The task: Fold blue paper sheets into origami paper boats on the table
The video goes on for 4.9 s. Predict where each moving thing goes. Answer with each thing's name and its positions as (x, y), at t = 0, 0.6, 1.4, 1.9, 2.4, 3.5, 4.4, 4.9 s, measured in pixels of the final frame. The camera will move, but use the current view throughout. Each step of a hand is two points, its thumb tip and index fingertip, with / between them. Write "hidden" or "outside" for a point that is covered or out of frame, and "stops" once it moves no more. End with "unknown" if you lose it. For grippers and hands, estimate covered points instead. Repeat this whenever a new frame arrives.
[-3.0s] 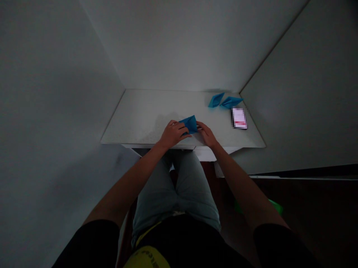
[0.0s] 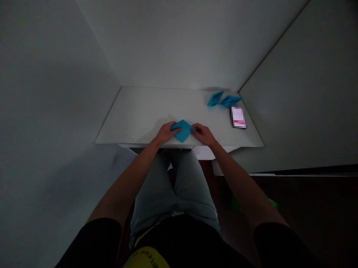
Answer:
blue origami paper boat: (182, 130) (185, 130) (184, 126) (184, 126) (180, 127) (182, 126) (182, 121) (179, 123)
left hand: (181, 129)/(178, 128) (179, 129)/(179, 125) (184, 134)/(184, 123) (184, 133)/(183, 122) (179, 131)/(180, 122) (179, 129)/(178, 122) (172, 118)/(170, 122) (175, 121)/(171, 122)
right hand: (190, 129)/(190, 128) (195, 127)/(192, 126) (181, 128)/(180, 126) (183, 126)/(181, 127) (183, 127)/(182, 122) (186, 125)/(187, 123) (191, 121)/(194, 123) (190, 121)/(196, 123)

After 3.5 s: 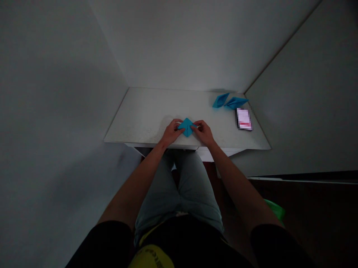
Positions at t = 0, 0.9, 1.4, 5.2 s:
left hand: (184, 129)/(183, 122) (178, 118)/(176, 123) (181, 122)/(176, 123) unknown
right hand: (191, 126)/(192, 124) (197, 122)/(199, 125) (196, 123)/(201, 125) (192, 128)/(191, 125)

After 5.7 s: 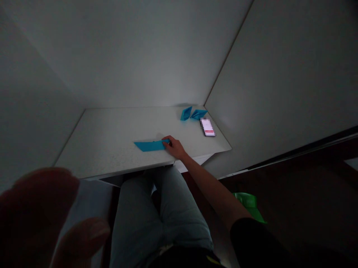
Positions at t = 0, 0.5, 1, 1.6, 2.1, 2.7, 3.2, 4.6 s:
blue origami paper boat: (151, 146) (151, 145) (152, 142) (180, 124) (185, 120) (184, 120) (184, 120) (148, 122)
right hand: (164, 143)/(162, 140) (164, 143)/(162, 140) (165, 142)/(162, 138) (185, 140)/(180, 135) (187, 131)/(186, 122) (184, 137)/(181, 129) (191, 126)/(189, 126) (148, 119)/(151, 117)

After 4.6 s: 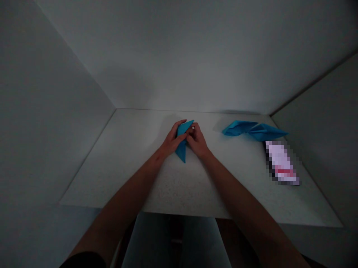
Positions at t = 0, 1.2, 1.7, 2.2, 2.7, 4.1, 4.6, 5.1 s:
blue origami paper boat: (182, 140) (191, 123) (188, 125) (187, 131) (183, 133) (170, 128) (142, 152) (135, 157)
left hand: (186, 132)/(185, 120) (184, 128)/(182, 119) (177, 122)/(174, 117) (183, 127)/(181, 123) (180, 125)/(179, 125) (134, 109)/(133, 116) (125, 143)/(118, 136) (139, 171)/(131, 153)
right hand: (183, 134)/(187, 130) (196, 122)/(197, 126) (194, 129)/(196, 133) (192, 127)/(190, 128) (186, 133)/(183, 131) (199, 119)/(202, 122) (190, 123)/(195, 123) (189, 124)/(194, 124)

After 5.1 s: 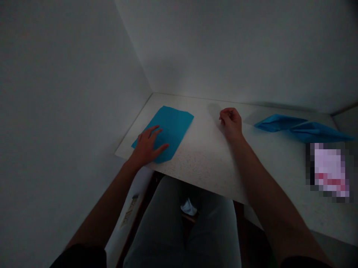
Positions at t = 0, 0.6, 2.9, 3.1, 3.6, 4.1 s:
blue origami paper boat: (167, 132) (162, 137) (152, 130) stops
blue origami paper boat: (278, 124) (278, 124) (237, 99) (214, 106) (222, 125) (220, 126)
left hand: (167, 145)/(162, 130) (153, 163)/(160, 158) (235, 99)/(238, 100) (213, 108)/(214, 107) (222, 120)/(217, 120) (215, 117)/(220, 108)

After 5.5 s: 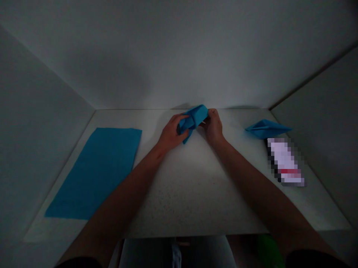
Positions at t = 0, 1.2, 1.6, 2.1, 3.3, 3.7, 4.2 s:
blue origami paper boat: (193, 120) (196, 110) (191, 125) (188, 128) (182, 117) (179, 116) (156, 123)
left hand: (187, 130)/(189, 116) (178, 117)/(182, 115) (186, 121)/(185, 118) (185, 123)/(185, 115) (145, 108)/(148, 113) (138, 95)/(136, 102) (103, 105)/(102, 108)
right hand: (209, 107)/(208, 115) (199, 115)/(200, 117) (198, 117)/(199, 122) (192, 126)/(190, 123) (209, 108)/(209, 112) (209, 109)/(210, 112) (201, 111)/(204, 113)

